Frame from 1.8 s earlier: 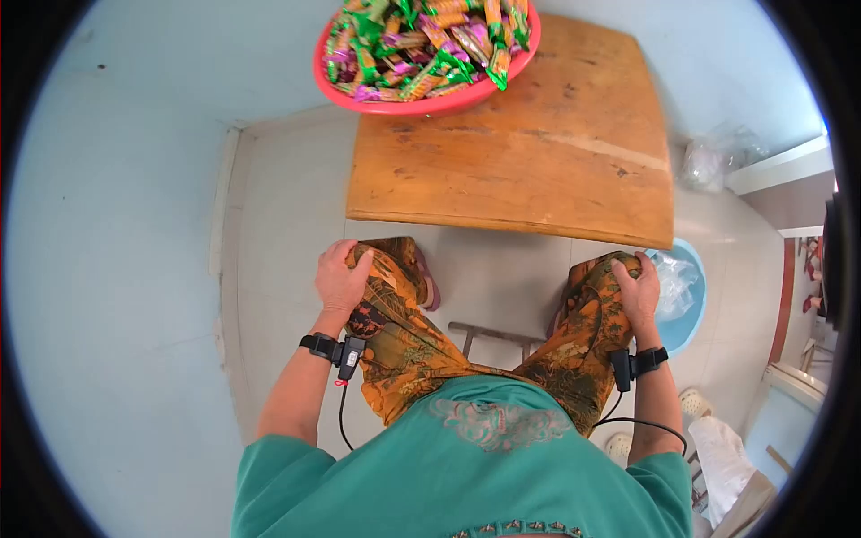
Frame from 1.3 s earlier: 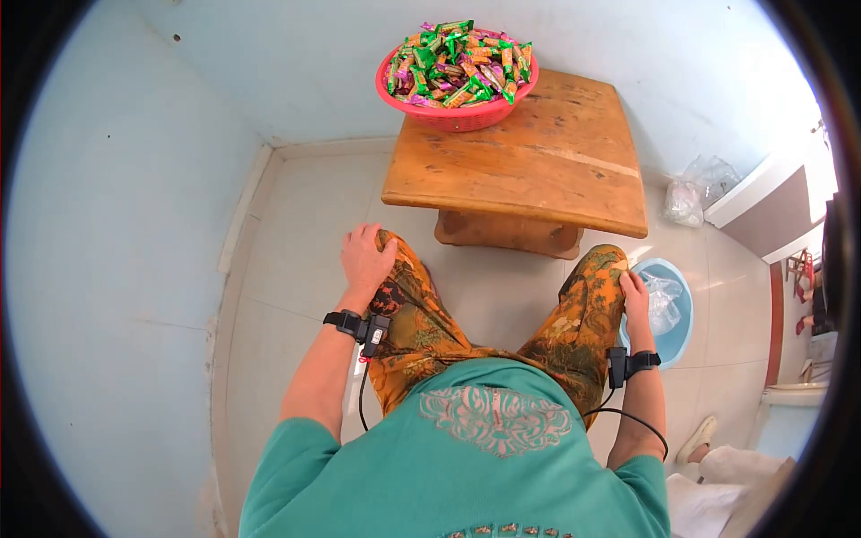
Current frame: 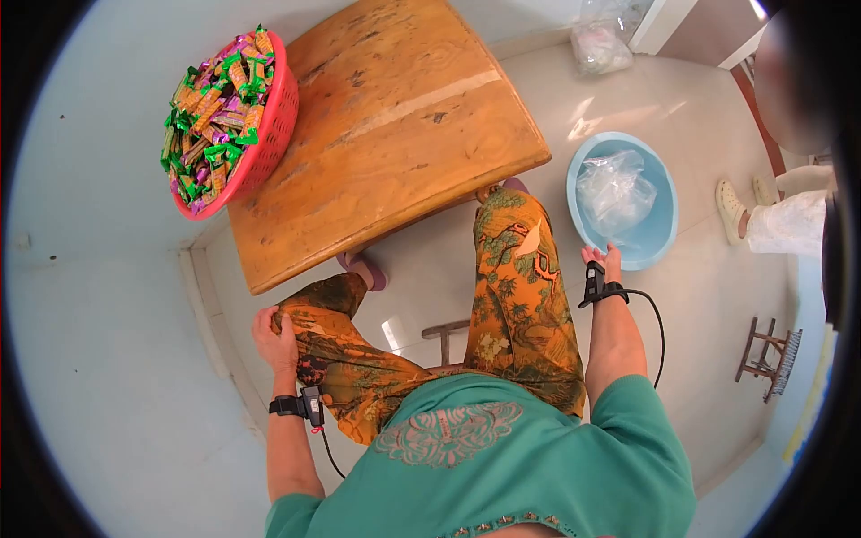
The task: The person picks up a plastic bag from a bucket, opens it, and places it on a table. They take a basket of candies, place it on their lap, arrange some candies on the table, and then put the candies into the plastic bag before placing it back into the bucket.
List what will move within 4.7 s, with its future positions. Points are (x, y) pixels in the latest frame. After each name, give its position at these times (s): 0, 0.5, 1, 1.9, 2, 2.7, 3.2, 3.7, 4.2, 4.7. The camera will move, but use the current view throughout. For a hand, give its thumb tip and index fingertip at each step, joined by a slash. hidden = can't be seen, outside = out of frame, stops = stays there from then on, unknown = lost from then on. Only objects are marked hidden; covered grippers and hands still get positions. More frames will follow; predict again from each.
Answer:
clear plastic zip bag: (618, 190) (619, 193) (586, 218) (611, 185) (611, 162) (314, 261) (287, 289) (328, 286) (354, 299) (389, 337)
light blue plastic basin: (622, 200) (623, 202) (593, 218) (596, 241) stops
left hand: (284, 318)/(277, 311) (285, 318)/(277, 310) (285, 316)/(278, 309) (287, 312)/(280, 306) (289, 310)/(284, 305) (279, 303)/(304, 288) (272, 319)/(280, 318) (333, 328)/(327, 333) (371, 353)/(344, 325) (374, 336)/(369, 329)
right hand: (608, 240)/(602, 247) (599, 250)/(593, 247) (604, 274)/(624, 272) (631, 201)/(626, 185) (642, 188)/(629, 169) (389, 257)/(379, 242) (430, 239)/(424, 224) (322, 327)/(327, 316) (354, 311)/(357, 316) (354, 329)/(372, 332)

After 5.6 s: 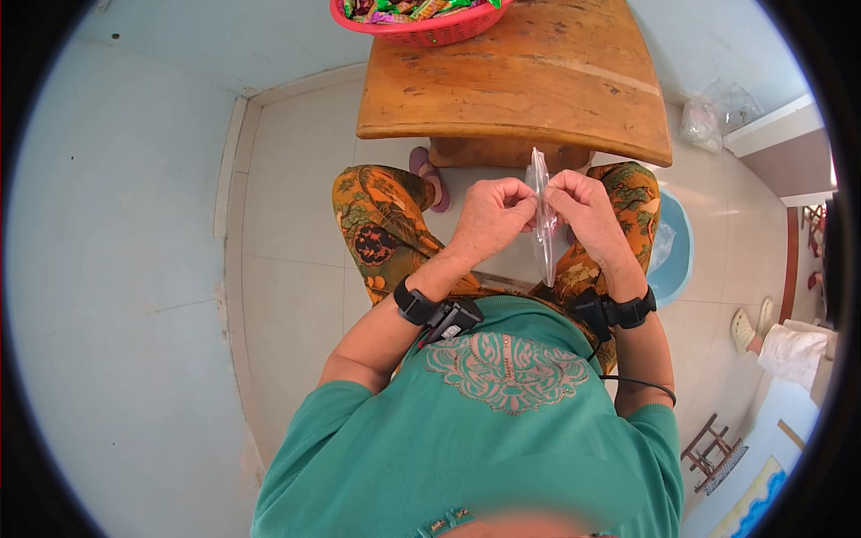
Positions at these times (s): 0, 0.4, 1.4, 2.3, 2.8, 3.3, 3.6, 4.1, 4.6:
clear plastic zip bag: (542, 215) (534, 203) (544, 196) (508, 164) (305, 67) (296, 60) (316, 34) (353, 19) (368, 48)
red basket of candies: (421, 11) (421, 11) (421, 11) (421, 11) (421, 11) outside outside outside outside
left hand: (536, 200)/(537, 205) (498, 182)/(506, 190) (523, 199)/(527, 188) (465, 140)/(459, 132) (274, 72)/(273, 73) (260, 55)/(259, 58) (288, 34)/(286, 35) (331, 12)/(327, 12) (410, 32)/(407, 30)
right hand: (546, 190)/(545, 202) (569, 184)/(567, 193) (557, 193)/(556, 200) (566, 177)/(571, 178) (550, 23)/(545, 35) outside outside (665, 36)/(657, 31) (707, 38)/(713, 41)

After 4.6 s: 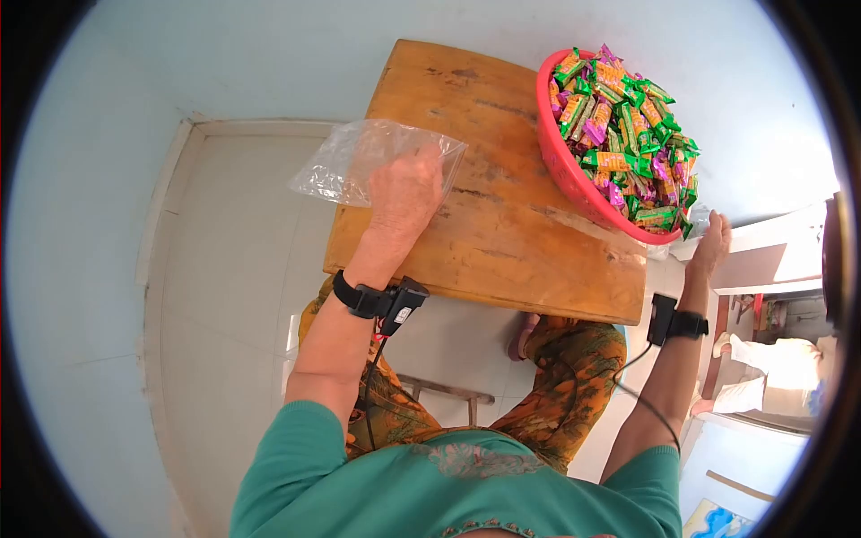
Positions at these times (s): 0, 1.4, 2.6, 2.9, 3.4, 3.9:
clear plastic zip bag: (377, 164) (395, 163) (379, 167) (387, 176) (380, 194) (373, 194)
green-wrapped candy: hidden hidden (459, 229) (471, 209) (465, 210) (452, 231)
left hand: (436, 160)/(434, 155) (440, 192)/(439, 191) (427, 204)/(444, 197) (434, 199)/(451, 192) (463, 203)/(462, 191) (457, 202)/(457, 200)
right hand: (711, 212)/(714, 210) (639, 135)/(635, 101) (494, 227)/(480, 202) (485, 220)/(480, 202) (468, 213)/(478, 187) (483, 201)/(482, 202)

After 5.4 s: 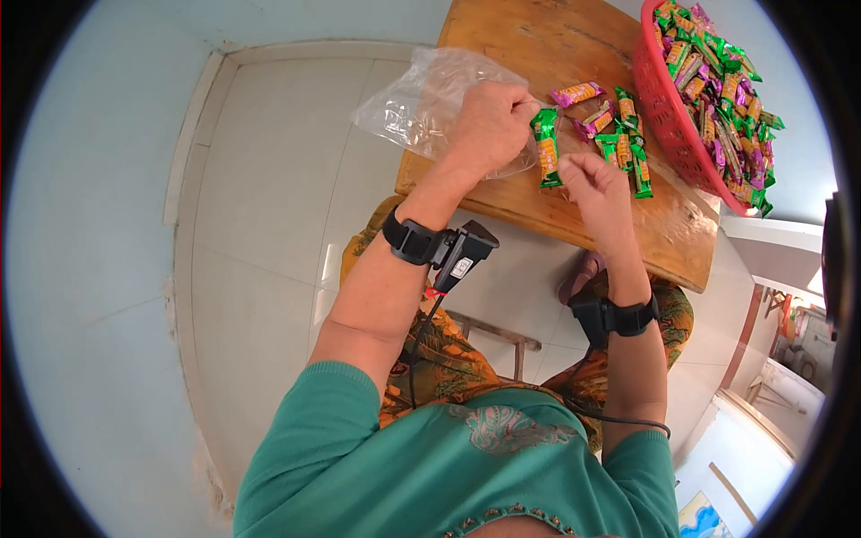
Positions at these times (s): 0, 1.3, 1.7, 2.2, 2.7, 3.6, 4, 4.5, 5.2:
clear plastic zip bag: (437, 108) (417, 104) (433, 104) (449, 92) (440, 88) (416, 95) (418, 93) (420, 93) (432, 106)
green-wrapped candy: (608, 152) (608, 152) (608, 152) (608, 152) (608, 152) (608, 152) hidden hidden (587, 159)
purple-wrapped candy: (576, 94) (576, 94) (576, 94) (556, 84) (538, 80) (574, 50) (579, 39) stops
purple-wrapped candy: (596, 121) (596, 121) (596, 121) (596, 121) (596, 121) (596, 121) (560, 83) (569, 65) (578, 62)
left hand: (533, 105)/(529, 111) (492, 70)/(494, 69) (489, 90)/(515, 88) (568, 114)/(558, 86) (541, 109)/(542, 104) (512, 88)/(504, 86) (501, 91)/(498, 89) (501, 92)/(501, 89) (543, 134)/(533, 119)
right hand: (563, 161)/(559, 171) (568, 168)/(569, 182) (584, 128)/(581, 112) (569, 84)/(565, 80) (583, 78)/(576, 73) (609, 63)/(606, 61) (578, 93)/(588, 71) (569, 85)/(576, 79) (594, 175)/(606, 158)

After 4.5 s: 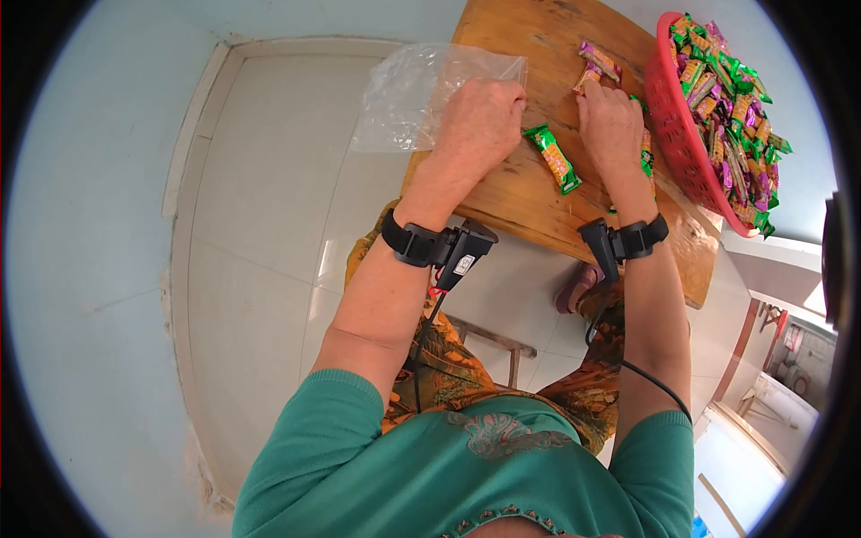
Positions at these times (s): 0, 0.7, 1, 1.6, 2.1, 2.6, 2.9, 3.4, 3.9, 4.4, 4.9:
clear plastic zip bag: (435, 97) (445, 111) (454, 106) (461, 108) (466, 105) (461, 101) (462, 100) (483, 103) (471, 109) (457, 101) (435, 103)
green-wrapped candy: hidden (600, 176) (598, 152) (567, 146) (582, 165) stops
green-wrapped candy: (631, 163) (631, 163) (631, 163) (631, 163) (631, 163) (631, 163) (634, 164) (608, 160) (616, 165) (595, 151) (541, 170)
left hand: (516, 101)/(516, 99) (556, 146)/(546, 130) (557, 126)/(550, 114) (555, 110)/(546, 116) (571, 128)/(559, 126) (551, 133)/(547, 127) (550, 129)/(545, 121) (576, 143)/(590, 120) (568, 148)/(553, 151) (553, 131)/(529, 137) (524, 127)/(511, 129)
right hand: (582, 97)/(590, 91) (603, 190)/(615, 173) (596, 174)/(609, 154) (583, 171)/(581, 174) (598, 192)/(592, 196) (624, 193)/(643, 180) (626, 182)/(641, 182) (625, 179)/(629, 170) (642, 166)/(632, 169) (627, 157)/(621, 160) (596, 176)/(597, 182)

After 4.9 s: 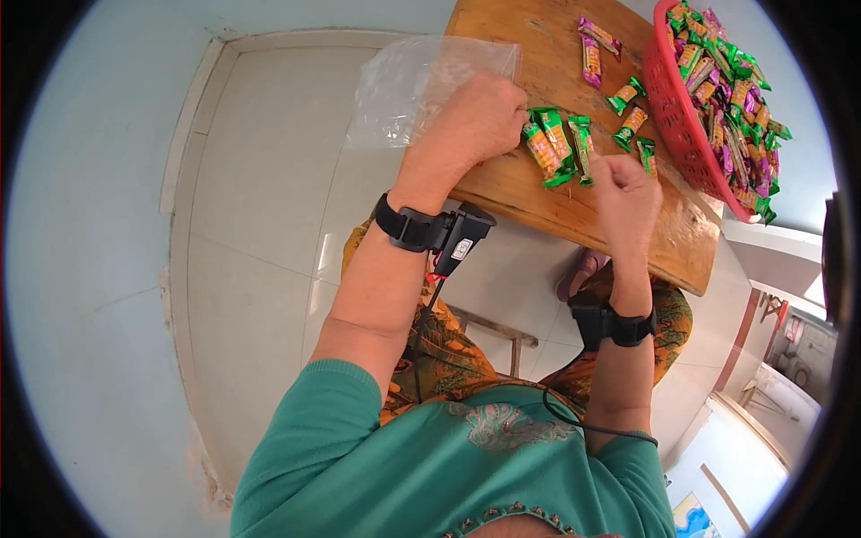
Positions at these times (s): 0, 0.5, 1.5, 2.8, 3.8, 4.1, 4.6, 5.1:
clear plastic zip bag: (430, 89) (427, 83) (462, 89) (427, 85) (454, 74) (464, 86) stops
green-wrapped candy: (631, 126) (634, 118) (569, 95) (613, 113) (603, 124) (603, 124) (603, 124) hidden
green-wrapped candy: (647, 156) hidden hidden hidden (634, 149) (583, 131) (578, 129) (605, 130)
left hand: (521, 111)/(508, 113) (518, 83)/(507, 83) (542, 80)/(548, 83) (516, 68)/(504, 78) (547, 80)/(534, 78) (558, 97)/(553, 94) (551, 93)/(550, 91) (546, 98)/(542, 99)
right hand: (595, 160)/(597, 166) (627, 142)/(628, 121) (618, 107)/(612, 101) (642, 135)/(635, 137) (635, 168)/(638, 162) (587, 154)/(593, 143) (605, 159)/(594, 151) (637, 161)/(627, 160)

